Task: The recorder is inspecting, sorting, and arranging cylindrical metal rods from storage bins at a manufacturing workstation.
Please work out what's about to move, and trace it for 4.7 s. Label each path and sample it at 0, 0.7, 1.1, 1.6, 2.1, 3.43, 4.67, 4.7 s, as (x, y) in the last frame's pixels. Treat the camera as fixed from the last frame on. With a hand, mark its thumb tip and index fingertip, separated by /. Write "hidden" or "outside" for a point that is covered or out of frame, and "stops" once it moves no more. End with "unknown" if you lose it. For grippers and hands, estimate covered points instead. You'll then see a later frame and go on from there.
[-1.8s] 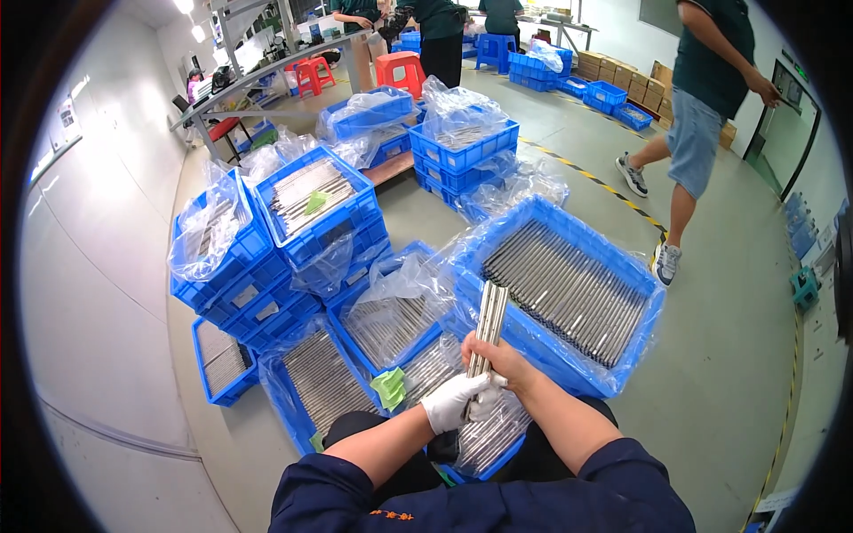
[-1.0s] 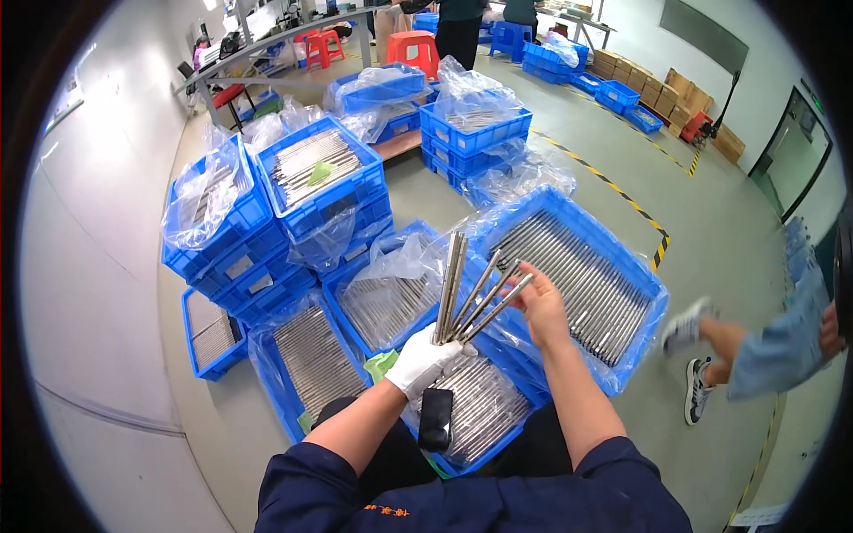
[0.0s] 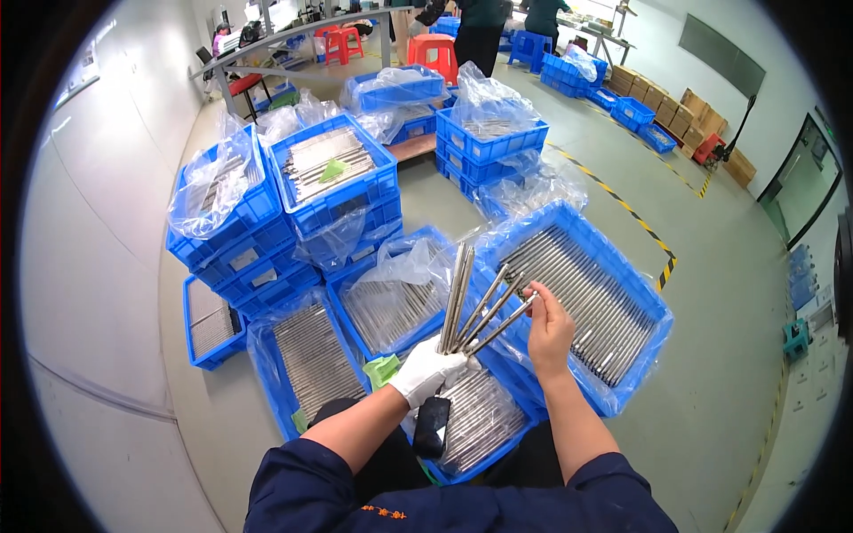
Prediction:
bundle of metal rods: (467, 317) (454, 315) (457, 316) (450, 315) (439, 308) (454, 329) (448, 330) (446, 330)
left hand: (466, 357)/(473, 346) (455, 347)/(461, 342) (458, 353)/(463, 341) (459, 346)/(463, 336) (451, 333)/(457, 329) (458, 358)/(459, 349) (446, 353)/(451, 343) (444, 353)/(449, 343)
right hand: (538, 296)/(534, 283) (501, 316)/(494, 307) (474, 337)/(470, 329) (483, 326)/(475, 318) (498, 313)/(490, 314) (541, 294)/(528, 282) (528, 312)/(517, 300) (526, 311)/(515, 300)

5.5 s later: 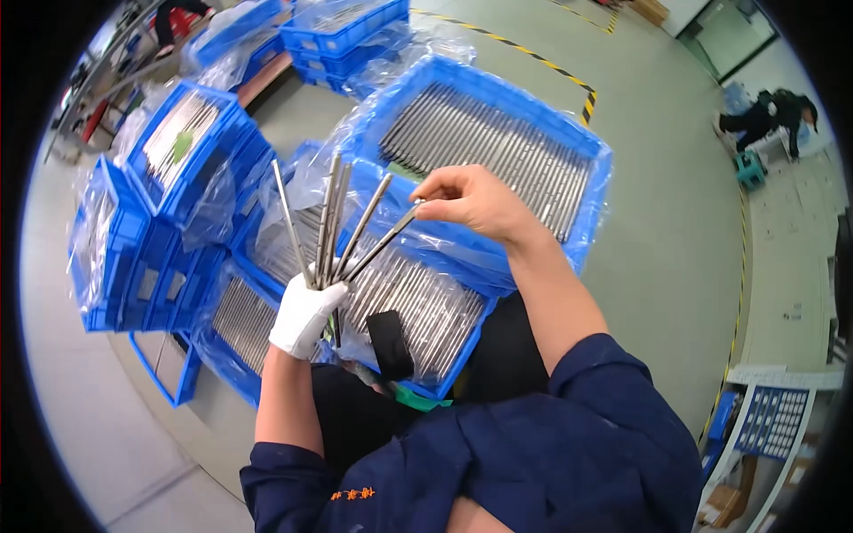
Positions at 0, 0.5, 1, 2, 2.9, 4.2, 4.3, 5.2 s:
bundle of metal rods: (331, 253) (338, 253) (323, 248) (321, 261) (286, 246) (357, 260) stops
left hand: (344, 285)/(347, 270) (358, 274)/(362, 257) (342, 268)/(347, 257) (336, 263)/(334, 251) (305, 253)/(303, 238) (363, 280)/(376, 282) (364, 280)/(375, 283) (361, 275)/(365, 279)
right hand: (418, 214)/(414, 203) (365, 261)/(360, 252) (386, 199)/(380, 208) (349, 298)/(344, 315) (349, 318)/(346, 333) (411, 203)/(396, 193) (411, 208)/(402, 192) (399, 213)/(385, 205)

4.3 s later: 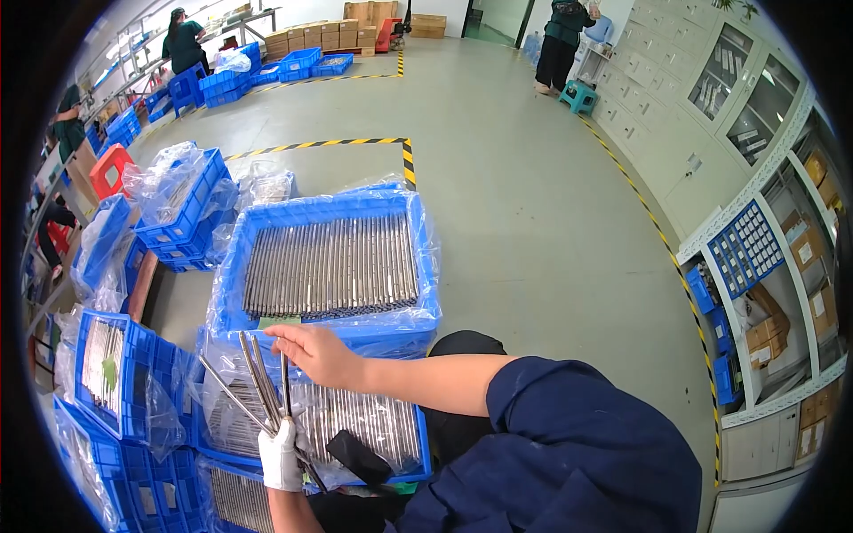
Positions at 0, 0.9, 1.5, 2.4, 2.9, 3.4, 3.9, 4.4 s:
right hand: (277, 347)/(268, 338) (272, 356)/(263, 354) (279, 413)/(277, 408) (274, 378)/(276, 379) (274, 380)/(278, 381) (274, 380)/(277, 380) (277, 385)/(279, 385) (277, 389)/(278, 390)

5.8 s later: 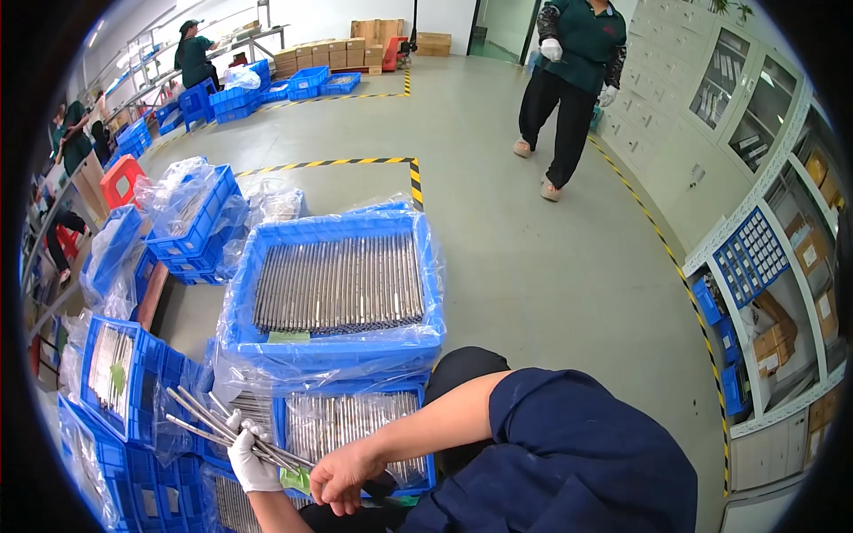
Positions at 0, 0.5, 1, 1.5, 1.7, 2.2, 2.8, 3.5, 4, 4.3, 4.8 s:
bundle of metal rods: (233, 436) (287, 418) (290, 425) (291, 423) (286, 422) (288, 425) (283, 422) (253, 440) (243, 438) (224, 441) (290, 430)
left hand: (248, 426)/(236, 409) (293, 420)/(309, 418) (302, 423)/(314, 420) (304, 421)/(319, 420) (300, 423)/(313, 420) (303, 426)/(314, 423) (293, 418)/(303, 422) (268, 431)/(265, 416) (257, 430)/(250, 416) (236, 432)/(226, 417) (308, 429)/(320, 422)
right hand: (322, 500)/(321, 502) (293, 341)/(279, 338) (292, 364)/(281, 348) (290, 361)/(283, 350) (293, 359)/(278, 354) (297, 387)/(292, 384) (293, 405)/(290, 405) (285, 438)/(288, 452) (300, 460)/(301, 475) (308, 469)/(303, 474) (275, 338)/(261, 344)

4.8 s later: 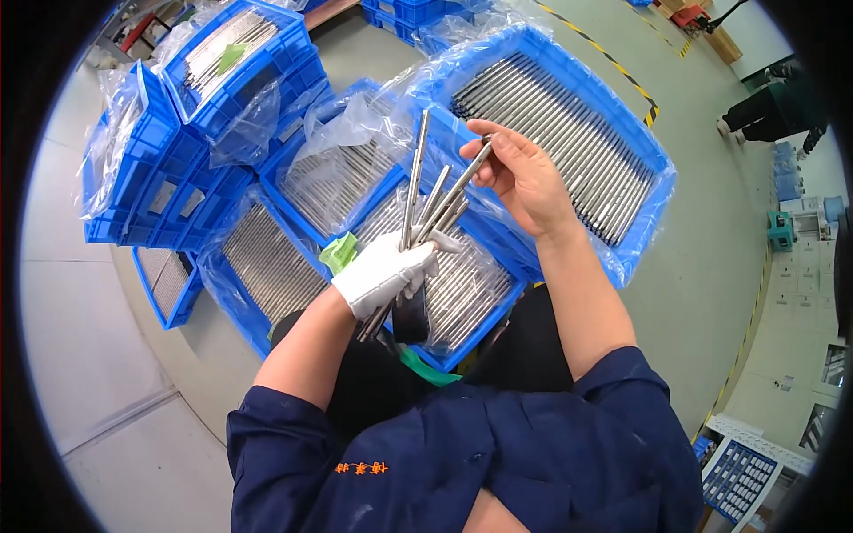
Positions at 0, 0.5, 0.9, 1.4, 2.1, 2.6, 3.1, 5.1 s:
bundle of metal rods: (417, 233) (418, 228) (409, 233) (409, 222) (396, 226) (392, 223) (370, 210) (411, 251)
left hand: (439, 249)/(449, 248) (440, 250)/(447, 252) (428, 252)/(438, 255) (426, 237)/(439, 241) (405, 237)/(414, 244) (406, 232)/(416, 244) (398, 214)/(404, 186) (433, 260)/(437, 252)
right hand: (501, 134)/(473, 125) (482, 151)/(476, 135) (475, 158)/(468, 142) (447, 181)/(441, 150) (403, 214)/(397, 209) (419, 191)/(403, 188) (433, 199)/(418, 213) (428, 201)/(417, 204)

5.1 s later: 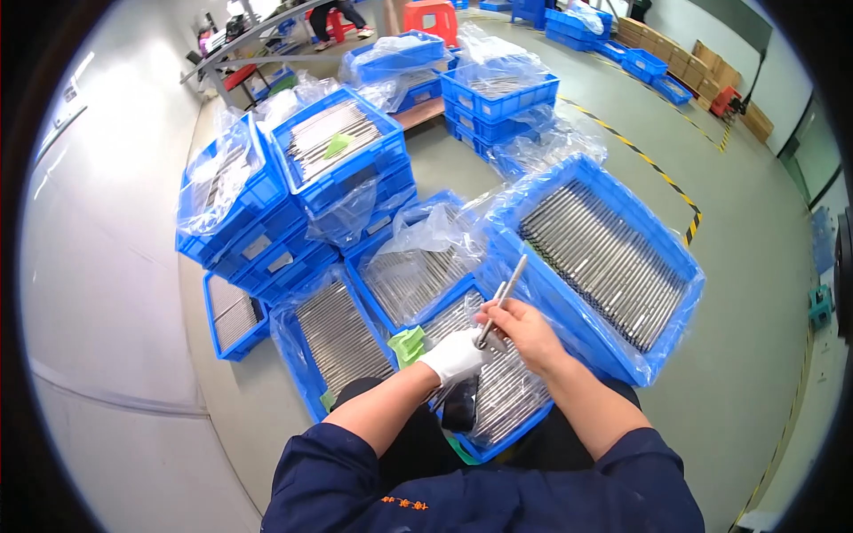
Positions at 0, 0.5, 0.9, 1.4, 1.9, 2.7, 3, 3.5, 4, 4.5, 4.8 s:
bundle of metal rods: (473, 346) (450, 315) (449, 320) (385, 290) (450, 271) (323, 335) (334, 325) (336, 330) hidden hidden hidden
left hand: (490, 356)/(494, 351) (479, 320)/(465, 268) (473, 308)/(476, 310) (377, 261)/(385, 266) (460, 280)/(461, 279) (315, 335)/(318, 329) (331, 331)/(335, 316) (351, 334)/(339, 316) (311, 334)/(303, 340) (436, 239)/(435, 216) (588, 292)/(602, 258)
right hand: (493, 307)/(483, 309) (532, 276)/(515, 284) (477, 322)/(465, 334) (468, 354)/(457, 351) (489, 293)/(471, 293) (584, 249)/(591, 248) (595, 246)/(594, 248) unknown

